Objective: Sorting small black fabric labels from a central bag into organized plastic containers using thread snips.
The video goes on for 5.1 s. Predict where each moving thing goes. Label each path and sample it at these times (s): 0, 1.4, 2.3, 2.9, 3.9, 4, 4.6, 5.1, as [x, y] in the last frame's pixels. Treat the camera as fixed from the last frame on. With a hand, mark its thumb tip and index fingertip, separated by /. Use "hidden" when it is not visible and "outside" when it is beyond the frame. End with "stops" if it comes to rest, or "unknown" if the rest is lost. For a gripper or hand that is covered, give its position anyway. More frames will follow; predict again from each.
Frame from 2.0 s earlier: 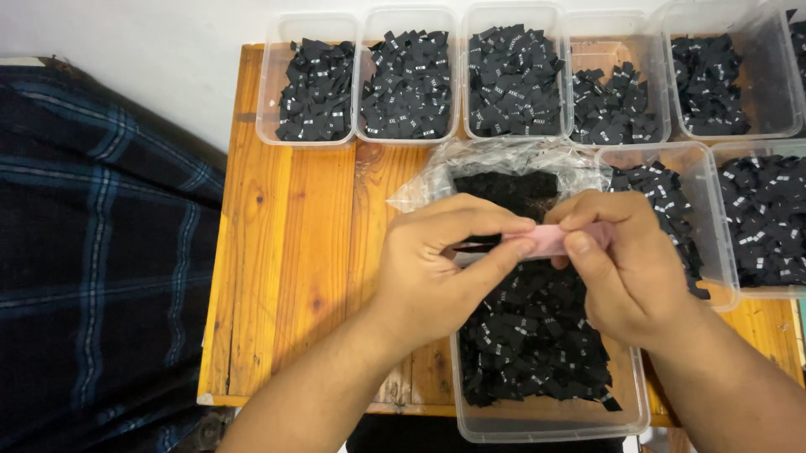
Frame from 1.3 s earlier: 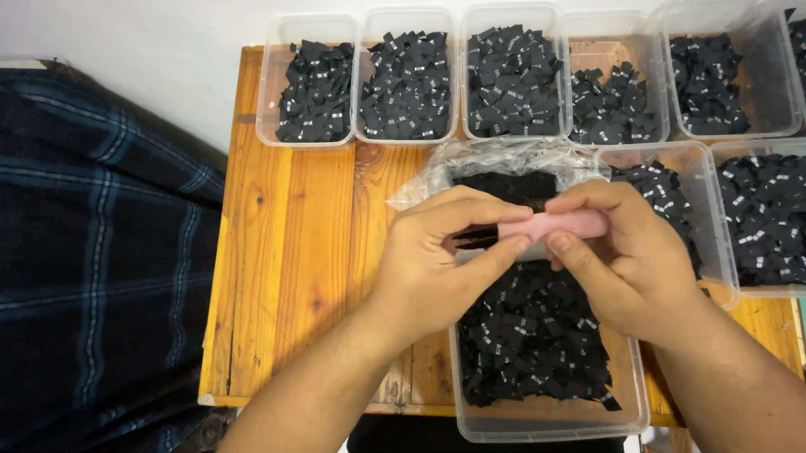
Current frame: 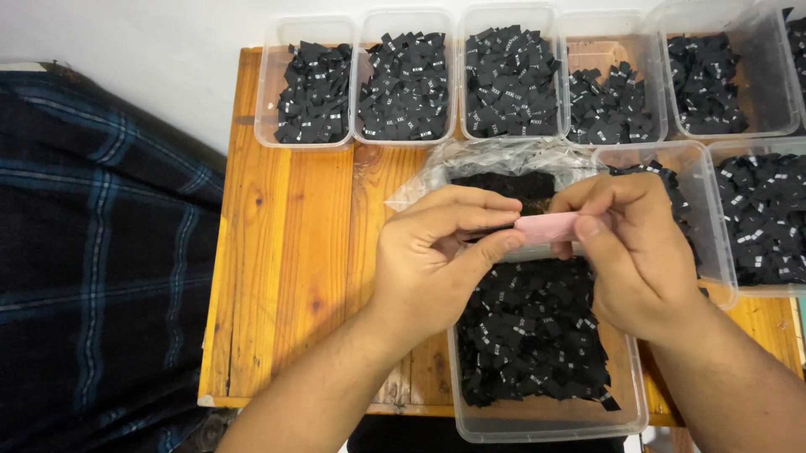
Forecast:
thread snips with pink sleeve: [535, 229] [532, 197] [531, 197] [533, 196] [524, 244] [522, 255] [526, 267] [525, 256]
left hand: [521, 237]/[513, 219] [485, 206]/[480, 203] [482, 206]/[473, 202] [483, 208]/[474, 207] [525, 272]/[516, 255] [529, 283]/[520, 273] [531, 288]/[511, 308] [519, 275]/[532, 266]
right hand: [588, 220]/[592, 214] [594, 189]/[622, 202] [585, 202]/[620, 187] [589, 196]/[615, 190] [559, 253]/[581, 238] [557, 260]/[573, 243] [559, 270]/[568, 250] [560, 276]/[575, 237]

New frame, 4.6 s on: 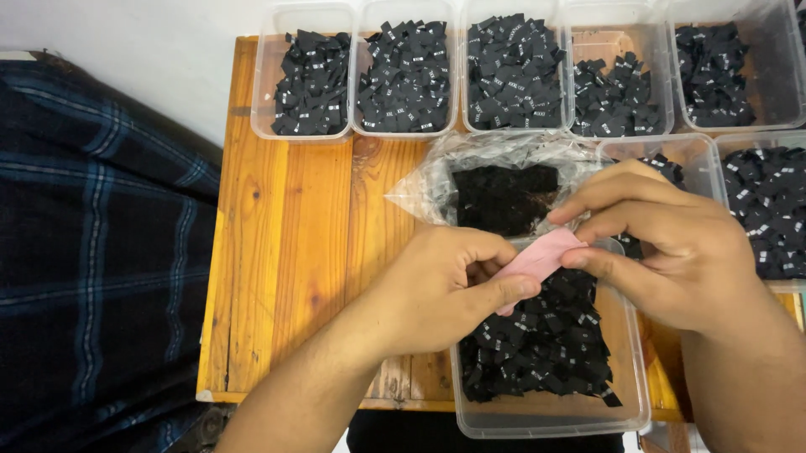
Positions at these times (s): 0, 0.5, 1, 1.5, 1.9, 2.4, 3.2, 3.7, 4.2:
thread snips with pink sleeve: [531, 263] [530, 252] [556, 301] [534, 273] [534, 274] [534, 274] [523, 270] [521, 257] [527, 238]
left hand: [536, 285]/[515, 305] [523, 271]/[537, 262] [526, 282]/[561, 277] [564, 312]/[589, 280] [551, 282]/[561, 280] [543, 282]/[564, 288] [526, 271]/[528, 281] [531, 267]/[526, 199] [511, 236]/[497, 185]
right hand: [565, 266]/[574, 246] [566, 272]/[581, 233] [623, 320]/[601, 281] [591, 286]/[587, 291] [584, 279]/[584, 288] [595, 275]/[595, 294] [573, 271]/[577, 286] [532, 312]/[529, 286] [552, 281]/[552, 231]

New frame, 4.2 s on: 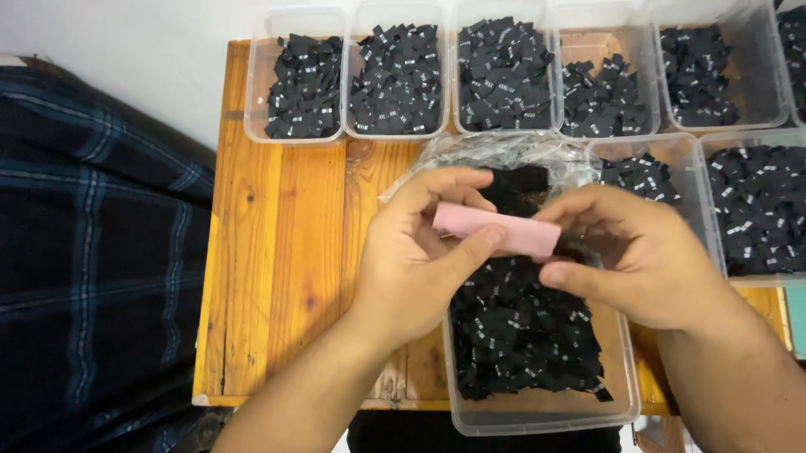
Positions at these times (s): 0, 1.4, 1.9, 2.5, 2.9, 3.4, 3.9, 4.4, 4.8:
thread snips with pink sleeve: [516, 234] [582, 195] [573, 218] [614, 219] [589, 247] [585, 256] [707, 188] [707, 186] [696, 181]
left hand: [500, 233]/[486, 182] [547, 282]/[529, 212] [535, 262]/[538, 243] [519, 255]/[538, 251] [545, 308]/[532, 292] [547, 312]/[493, 316] [498, 290]/[497, 301] [497, 294]/[499, 302] [500, 306]/[492, 313]
right hand: [542, 276]/[541, 227] [596, 187]/[586, 178] [562, 233]/[562, 203] [602, 223]/[557, 223] [570, 261]/[533, 253] [569, 278]/[529, 258] [689, 190]/[655, 202] [681, 192]/[642, 194] [664, 189]/[635, 186]

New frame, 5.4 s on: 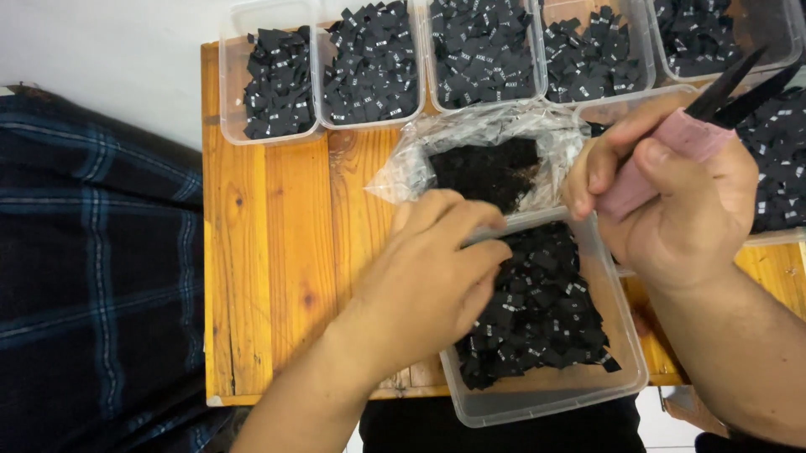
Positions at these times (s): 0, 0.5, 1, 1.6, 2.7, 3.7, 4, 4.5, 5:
thread snips with pink sleeve: [685, 141] [664, 147] [675, 141] [623, 193] [605, 204] [604, 205] [614, 192] [603, 188] [586, 215]
small black fabric label: hidden hidden hidden hidden [531, 224] [519, 231] [527, 220] [521, 219] [508, 231]
left hand: [494, 269]/[502, 259] [480, 280]/[484, 280] [508, 282]/[504, 284] [524, 287]/[535, 238] [519, 260]/[515, 218] [504, 241]/[507, 244] [500, 234]/[501, 241] [511, 240]/[503, 219] [495, 236]/[490, 233]
right hand: [644, 150]/[618, 144] [618, 170]/[596, 153] [628, 157]/[613, 133] [570, 207]/[555, 208] [544, 218]/[540, 222] [539, 220]/[539, 223] [554, 202]/[555, 210] [546, 202]/[539, 210] [523, 230]/[520, 231]

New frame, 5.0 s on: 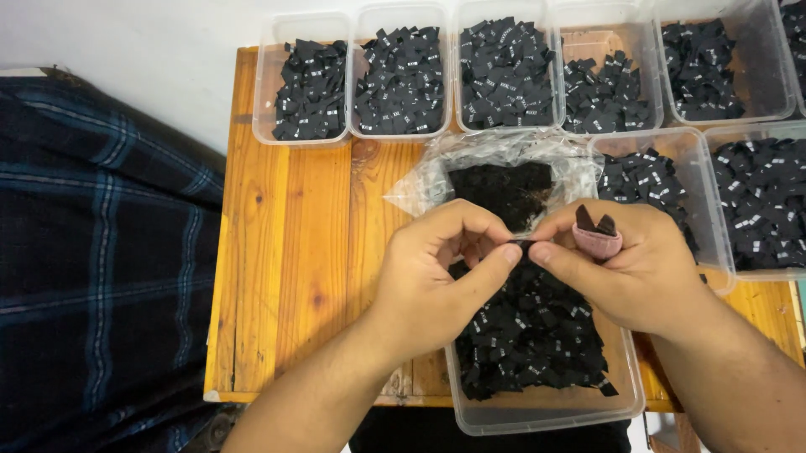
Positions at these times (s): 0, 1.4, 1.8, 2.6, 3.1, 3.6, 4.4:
thread snips with pink sleeve: [597, 238] [597, 241] [600, 243] [591, 245] [593, 242] [593, 218] [565, 249]
small black fabric label: [524, 247] [526, 246] [535, 258] [538, 260] [540, 262] [509, 242] [499, 239]
left hand: [514, 250]/[510, 247] [524, 251]/[532, 239] [525, 253]/[536, 251] [534, 269]/[543, 271] [533, 263]/[538, 253] [516, 255]/[511, 241] [507, 253]/[501, 232]
right hand: [536, 248]/[534, 249] [541, 253]/[545, 257] [546, 255]/[556, 263] [549, 261]/[556, 271] [551, 259]/[561, 272] [606, 218]/[547, 214] [542, 260]/[540, 239]

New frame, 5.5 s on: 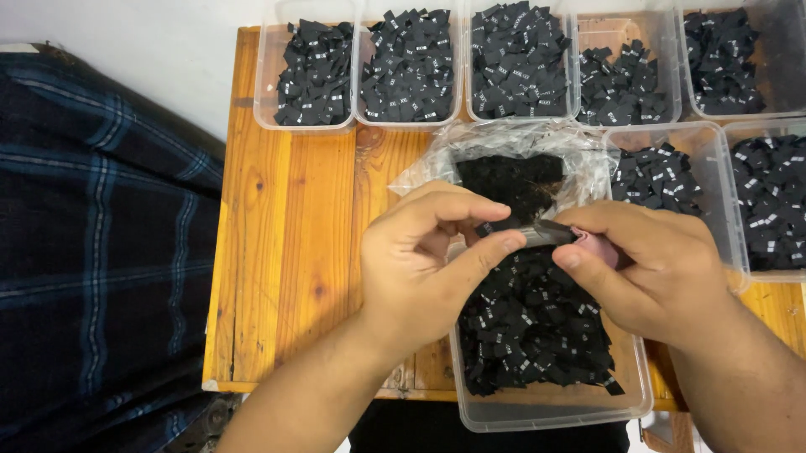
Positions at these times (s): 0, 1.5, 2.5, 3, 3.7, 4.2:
thread snips with pink sleeve: [584, 243] [614, 243] [614, 237] [620, 224] [602, 231] [561, 236]
small black fabric label: [499, 226] [547, 243] [545, 241] [533, 223] [507, 220] [505, 215]
left hand: [517, 238]/[501, 213] [537, 246]/[542, 239] [538, 247]/[540, 241] [529, 242]/[526, 209] [517, 230]/[521, 204] [505, 224]/[506, 214]
right hand: [563, 248]/[558, 227] [559, 243]/[562, 242] [557, 242]/[557, 234] [569, 231]/[561, 215] [557, 236]/[548, 220] [552, 244]/[535, 223]

